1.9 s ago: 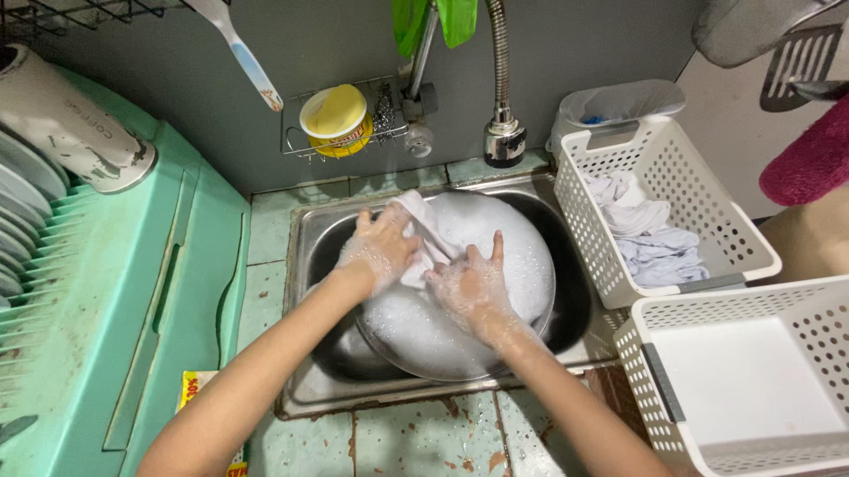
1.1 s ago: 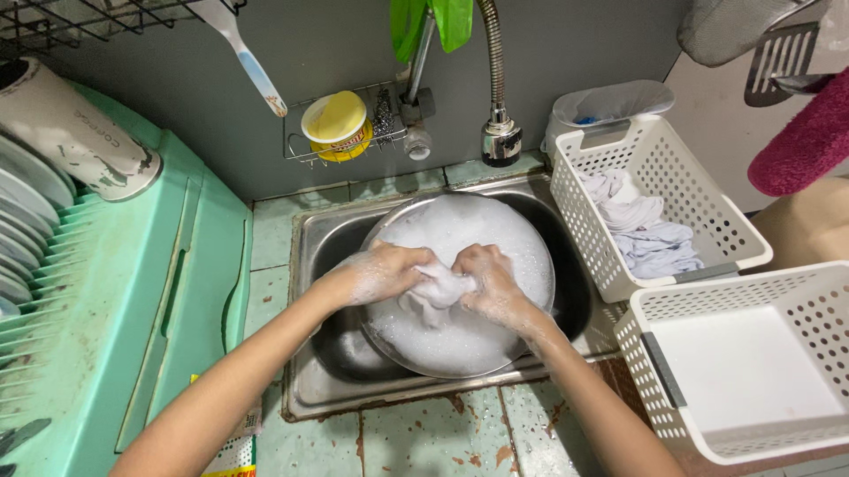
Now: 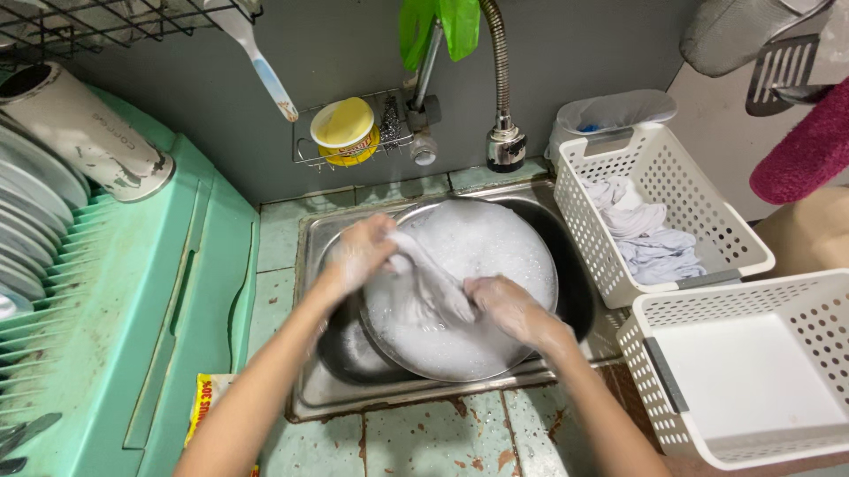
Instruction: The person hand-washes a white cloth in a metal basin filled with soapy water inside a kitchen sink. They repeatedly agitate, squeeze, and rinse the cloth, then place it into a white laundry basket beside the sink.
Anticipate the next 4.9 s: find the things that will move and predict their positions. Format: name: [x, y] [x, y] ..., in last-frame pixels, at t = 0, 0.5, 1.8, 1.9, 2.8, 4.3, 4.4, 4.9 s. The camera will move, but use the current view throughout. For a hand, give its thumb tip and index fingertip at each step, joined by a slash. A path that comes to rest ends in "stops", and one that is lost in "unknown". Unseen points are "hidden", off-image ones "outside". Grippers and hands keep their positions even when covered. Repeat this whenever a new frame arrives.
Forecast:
white cloth: [435, 281] [451, 288] [465, 267] [484, 272] [458, 271] [439, 275] [433, 267] [450, 288]
left hand: [399, 248]/[399, 239] [420, 237]/[417, 243] [456, 232]/[434, 215] [489, 254]/[464, 247] [449, 213]/[443, 222] [406, 205]/[389, 194] [379, 203]/[363, 197] [461, 283]/[453, 266]
right hand: [466, 296]/[469, 308] [483, 251]/[471, 266] [461, 245]/[446, 255] [482, 237]/[456, 248] [468, 231]/[467, 237] [442, 264]/[443, 264] [456, 269]/[456, 252] [453, 280]/[446, 268]

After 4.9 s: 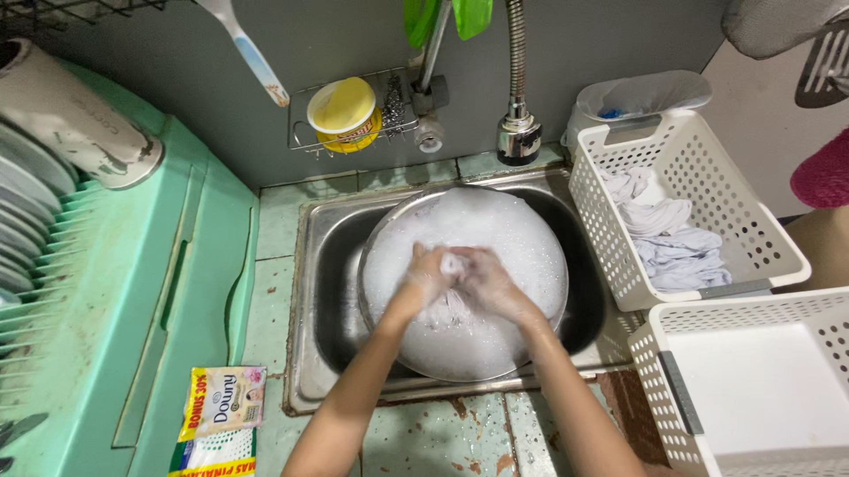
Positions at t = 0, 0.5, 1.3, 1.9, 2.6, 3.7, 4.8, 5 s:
white cloth: [451, 281] [454, 271] [430, 161] [401, 164] [448, 242] [458, 229] [459, 251] [453, 251]
left hand: [463, 276]/[455, 257] [458, 264]/[450, 254] [430, 85]/[391, 76] [376, 123]/[349, 98] [414, 212]/[439, 210] [485, 261]/[471, 219] [482, 284]/[465, 242] [432, 238]/[449, 232]
right hand: [454, 274]/[447, 260] [444, 290]/[455, 263] [435, 245]/[428, 232] [434, 244]/[447, 212] [466, 231]/[485, 205] [450, 216]/[433, 206] [468, 219]/[464, 209] [505, 216]/[491, 211]

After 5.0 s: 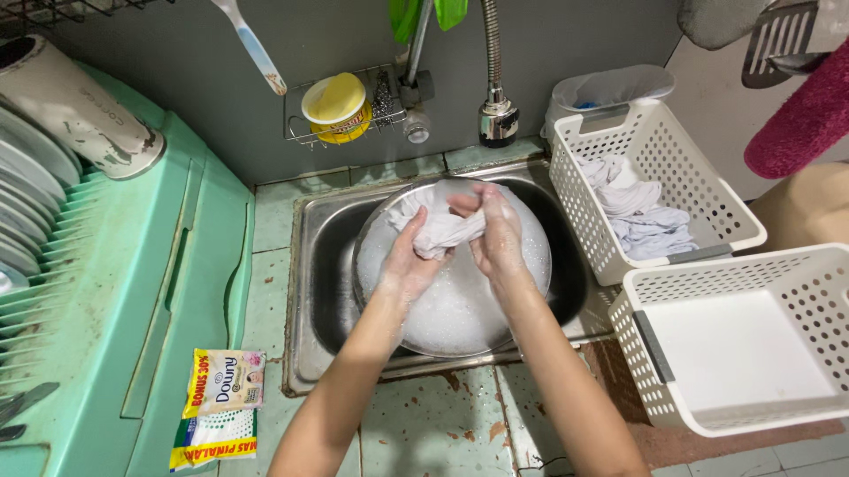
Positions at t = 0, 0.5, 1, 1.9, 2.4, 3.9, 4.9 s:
white cloth: [440, 229] [495, 218] [626, 137] [629, 170] [651, 182] [631, 184] [631, 184]
left hand: [420, 214]/[436, 212] [495, 248]/[483, 225] [637, 123]/[617, 113] [617, 179]/[612, 163] [638, 202]/[624, 189] [447, 223]/[455, 222] [399, 226]/[410, 208]
right hand: [486, 191]/[473, 188] [557, 180]/[523, 170] [585, 221]/[591, 205] [634, 217]/[614, 231] [620, 232]/[615, 226] [499, 262]/[500, 250] [500, 227]/[493, 234]

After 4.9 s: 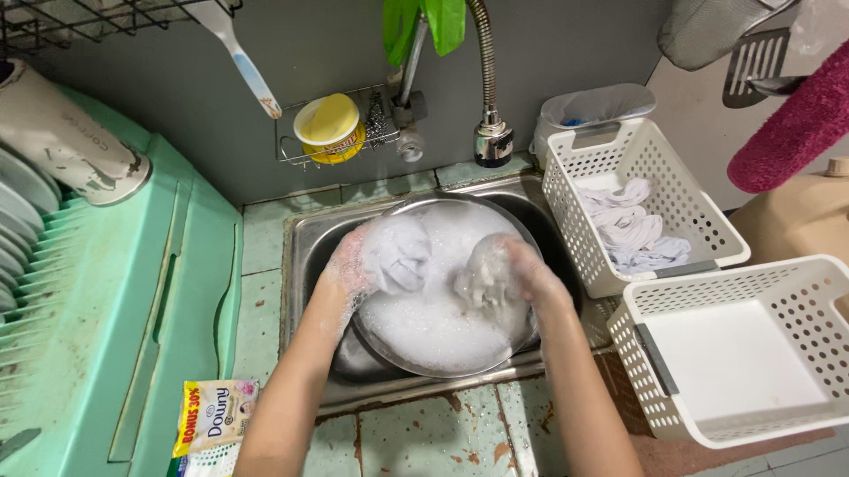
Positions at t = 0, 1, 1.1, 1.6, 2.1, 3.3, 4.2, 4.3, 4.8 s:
bluish-white cloth: [395, 254] [449, 248] [453, 250] [446, 259] [443, 264] [444, 289] [457, 245] [461, 253] [443, 253]
left hand: [401, 245]/[410, 226] [413, 242]/[413, 223] [403, 227]/[405, 218] [408, 224]/[416, 230] [410, 230]/[417, 229] [433, 295]/[416, 275] [467, 233]/[442, 213] [470, 235]/[447, 214] [441, 210]/[422, 195]
right hand: [501, 243]/[493, 250] [475, 230]/[465, 229] [486, 217]/[474, 215] [505, 212]/[502, 225] [465, 244]/[465, 246] [459, 270]/[462, 264] [440, 219]/[435, 217] [451, 222]/[444, 222] [427, 238]/[434, 256]

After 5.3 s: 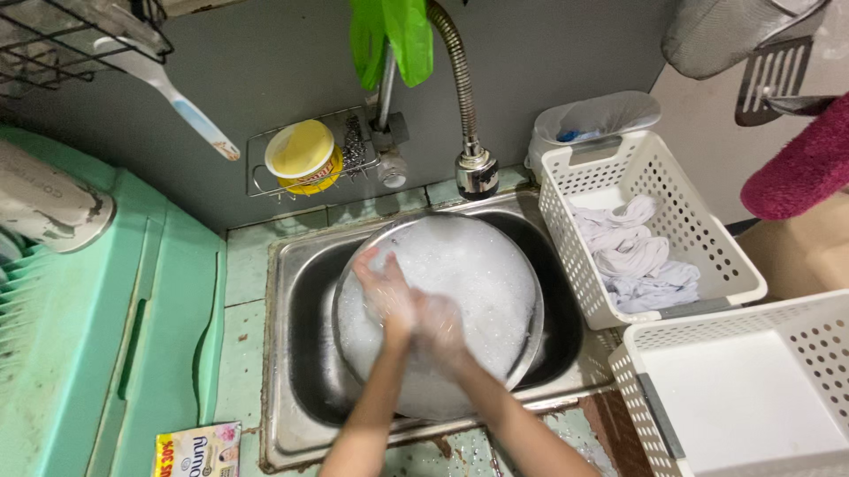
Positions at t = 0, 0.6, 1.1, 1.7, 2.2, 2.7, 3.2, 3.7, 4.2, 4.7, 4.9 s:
bluish-white cloth: [417, 311] [428, 293] [422, 296] [421, 288] [444, 286] [434, 318] [435, 282] [449, 290] [442, 287] [411, 282] [432, 289]
left hand: [391, 258]/[377, 254] [442, 278]/[415, 268] [401, 251]/[383, 244] [404, 234]/[411, 224] [391, 284]/[395, 282] [439, 264]/[433, 259] [453, 273]/[433, 264] [462, 276]/[435, 249] [451, 275]/[433, 252] [411, 230]/[415, 206] [393, 260]/[402, 224]
right hand: [412, 309]/[414, 305] [444, 271]/[436, 283] [419, 301]/[426, 278] [419, 302]/[429, 286] [502, 235]/[485, 245] [437, 268]/[422, 283] [444, 272]/[426, 263] [436, 294]/[435, 263] [443, 263]/[424, 280] [410, 301]/[415, 285] [477, 242]/[449, 249]

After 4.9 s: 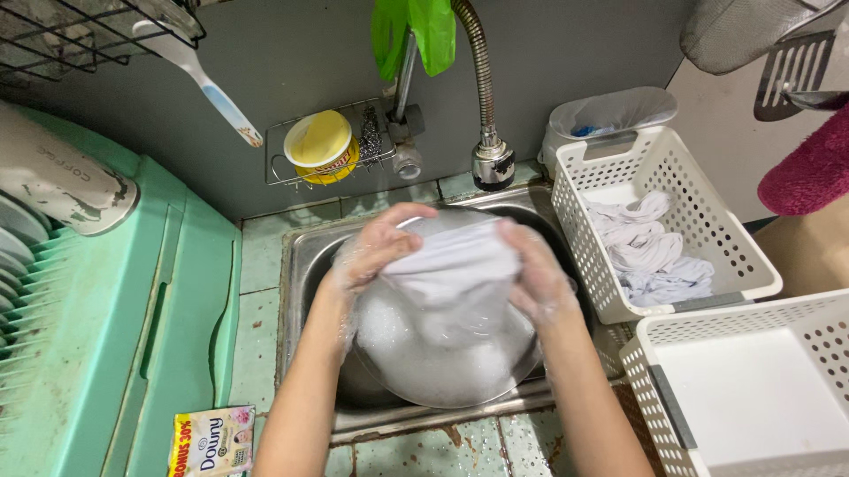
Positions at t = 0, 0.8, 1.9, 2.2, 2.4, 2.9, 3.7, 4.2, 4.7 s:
bluish-white cloth: [454, 269] [470, 276] [440, 293] [453, 303] [445, 311] [457, 300] [470, 263] [467, 285] [452, 287]
left hand: [417, 238]/[426, 205] [487, 267]/[485, 256] [423, 225]/[417, 210] [444, 314]/[447, 301] [429, 314]/[430, 302] [428, 291]/[426, 281] [472, 258]/[449, 240] [475, 270]/[461, 249] [447, 258]/[436, 240]
right hand: [501, 225]/[472, 231] [479, 250]/[454, 248] [470, 260]/[461, 266] [455, 310]/[458, 303] [456, 309]/[460, 298] [484, 282]/[489, 270] [466, 240]/[445, 248] [467, 262]/[452, 279] [446, 276]/[437, 275]

